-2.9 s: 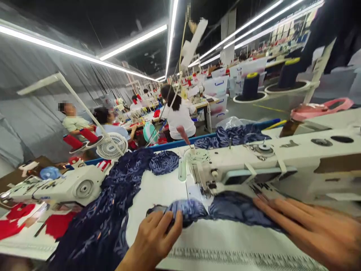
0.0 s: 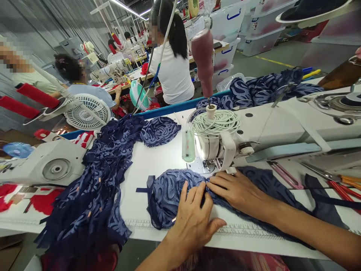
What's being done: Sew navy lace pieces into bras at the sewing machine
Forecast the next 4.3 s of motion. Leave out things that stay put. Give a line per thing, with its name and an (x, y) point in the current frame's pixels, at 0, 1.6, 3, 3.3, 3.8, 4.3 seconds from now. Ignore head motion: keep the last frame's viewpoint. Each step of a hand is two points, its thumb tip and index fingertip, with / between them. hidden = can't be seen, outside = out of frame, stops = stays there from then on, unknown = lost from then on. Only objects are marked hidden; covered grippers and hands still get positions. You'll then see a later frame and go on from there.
navy lace bra: (217, 196) (224, 191) (255, 207) (254, 206) (253, 204) (241, 201)
pink thread snips: (285, 175) (283, 173) (254, 210) (255, 210) (253, 209) (271, 192)
left hand: (226, 222)/(211, 195) (205, 186)/(198, 175) (253, 209)/(240, 202) (252, 207)/(239, 200) (252, 207)/(239, 201) (228, 193)/(223, 193)
right hand: (218, 185)/(209, 186) (283, 173)/(276, 167) (255, 215)/(255, 224) (254, 215)/(256, 224) (254, 214)/(254, 222) (265, 196)/(263, 192)

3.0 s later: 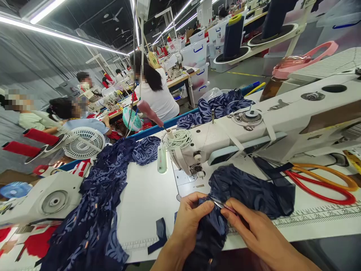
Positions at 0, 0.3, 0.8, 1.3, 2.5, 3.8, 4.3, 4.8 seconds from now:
navy lace bra: (220, 202) (219, 201) (219, 200) (216, 201) (203, 196) (203, 196) (203, 193) (206, 193)
pink thread snips: (223, 205) (224, 206) (224, 206) (236, 188) (241, 178) stops
left hand: (216, 203)/(212, 201) (215, 201)/(211, 200) (215, 202)/(212, 201) (205, 196)/(203, 197) (203, 206)/(196, 189) (196, 199)/(197, 189) (195, 200)/(194, 191) (196, 203)/(198, 191)
right hand: (223, 210)/(228, 219) (222, 210)/(228, 219) (222, 209)/(227, 217) (229, 192)/(232, 190) (205, 185)/(197, 188) (204, 181)/(197, 189) (226, 178)/(212, 174) (304, 169)/(297, 166)

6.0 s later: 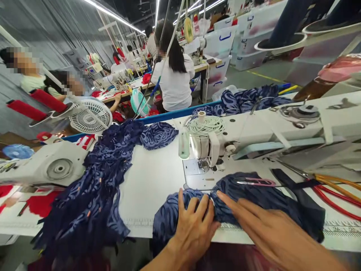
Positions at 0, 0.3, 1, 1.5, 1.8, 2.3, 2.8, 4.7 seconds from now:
navy lace bra: (221, 205) (220, 204) (219, 203) (219, 203) (220, 203) (218, 189) (217, 193) (205, 187)
left hand: (221, 220)/(215, 200) (220, 219)/(215, 200) (219, 218)/(215, 199) (217, 220)/(215, 199) (217, 219)/(212, 198) (205, 193)/(211, 184) (207, 201)/(213, 191) (200, 191)/(200, 179)
right hand: (253, 219)/(225, 194) (234, 216)/(215, 199) (236, 218)/(217, 199) (240, 219)/(215, 198) (243, 207)/(226, 194) (224, 181)/(213, 178) (205, 175)/(206, 176) (214, 193)/(206, 177)

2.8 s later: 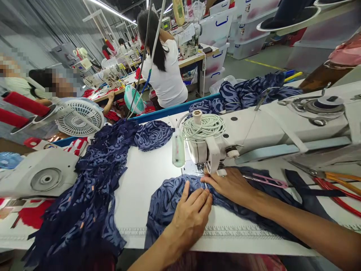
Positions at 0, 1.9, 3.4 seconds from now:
navy lace bra: (217, 198) (204, 192) (219, 191)
left hand: (207, 208)/(213, 196) (199, 196)/(199, 183) (216, 213)/(214, 189)
right hand: (204, 178)/(205, 178) (214, 198)/(205, 181) (265, 172)/(246, 167)

